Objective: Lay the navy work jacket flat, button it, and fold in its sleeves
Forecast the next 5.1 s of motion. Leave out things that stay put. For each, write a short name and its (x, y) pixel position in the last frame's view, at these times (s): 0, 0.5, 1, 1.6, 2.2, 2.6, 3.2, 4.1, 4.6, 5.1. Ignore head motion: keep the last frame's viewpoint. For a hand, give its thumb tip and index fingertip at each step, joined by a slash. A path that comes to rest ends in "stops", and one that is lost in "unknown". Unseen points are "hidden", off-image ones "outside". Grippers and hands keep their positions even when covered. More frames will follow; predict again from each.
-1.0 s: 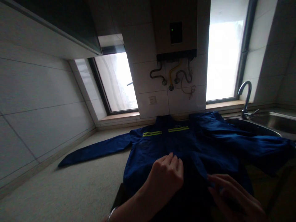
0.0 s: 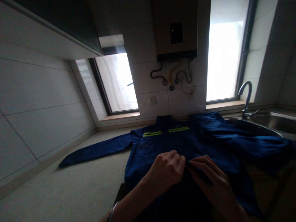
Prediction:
navy work jacket with yellow stripes: (178, 159) (179, 159) (172, 157) (172, 157) (170, 152) (174, 151) (174, 151) stops
left hand: (183, 163)/(185, 160) (187, 173)/(188, 171) (152, 146)/(149, 141) (147, 147)/(146, 142) (171, 136)/(172, 137) (181, 133)/(180, 134) (182, 134)/(181, 133) (182, 135)/(181, 132) (180, 131)/(181, 131) (179, 131)/(178, 129)
right hand: (193, 172)/(190, 166) (196, 176)/(190, 173) (212, 195)/(206, 193) (187, 137)/(182, 134) (183, 131)/(182, 131) (183, 128)/(181, 128) (182, 128)/(181, 128) (183, 127)/(181, 127) (182, 127)/(180, 127) (182, 131)/(180, 129)

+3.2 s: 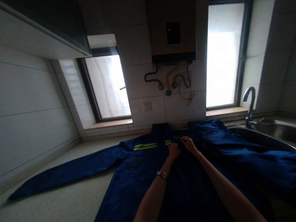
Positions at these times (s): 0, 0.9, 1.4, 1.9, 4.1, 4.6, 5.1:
left hand: (181, 148)/(179, 147) (181, 149)/(180, 145) (178, 145)/(180, 144) (177, 144)/(177, 142) unknown
right hand: (181, 140)/(179, 140) (182, 139)/(180, 139) (181, 140)/(179, 139) (182, 144)/(178, 142) (176, 157)/(175, 147) (190, 139)/(187, 135) (188, 141)/(186, 138)

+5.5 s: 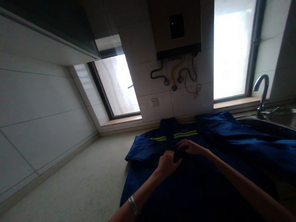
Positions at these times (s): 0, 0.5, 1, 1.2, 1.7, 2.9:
left hand: (179, 159)/(175, 156) (173, 167)/(173, 168) (168, 155)/(170, 158) (172, 155)/(173, 155) (171, 158)/(173, 158) (174, 158)/(174, 158)
right hand: (187, 150)/(180, 148) (177, 150)/(178, 151) unknown

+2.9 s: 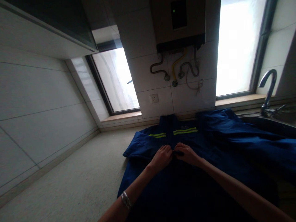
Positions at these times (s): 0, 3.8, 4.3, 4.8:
left hand: (172, 155)/(172, 155) (157, 167)/(162, 157) (157, 158)/(159, 158) (154, 159)/(160, 155)
right hand: (177, 155)/(174, 154) (262, 168)/(250, 163) (170, 183)/(166, 178) (167, 169)/(166, 171)

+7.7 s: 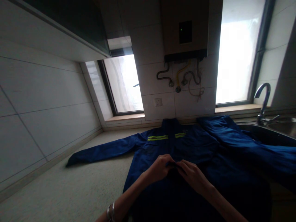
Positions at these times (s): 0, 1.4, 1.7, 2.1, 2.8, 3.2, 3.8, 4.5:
navy work jacket with yellow stripes: (177, 164) (176, 161) (176, 161) (176, 161) (176, 161) (173, 158) (173, 157) (176, 159)
left hand: (171, 166)/(176, 166) (145, 153)/(141, 148) (146, 154)/(142, 148) (144, 156)/(140, 151) (164, 146)/(162, 140) unknown

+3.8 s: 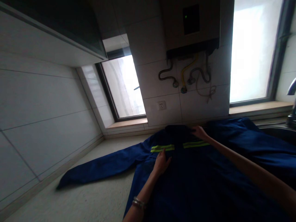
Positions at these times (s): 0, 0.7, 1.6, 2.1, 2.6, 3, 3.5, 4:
navy work jacket with yellow stripes: (184, 175) (188, 177) (189, 177) stops
left hand: (170, 157)/(166, 148) (178, 162)/(174, 155) (169, 143)/(171, 144) (171, 145)/(170, 146) (194, 149)/(195, 143) (188, 135)/(190, 136) (180, 129)/(185, 129) (179, 127)/(185, 126)
right hand: (191, 132)/(190, 132) (203, 155)/(199, 152) unknown

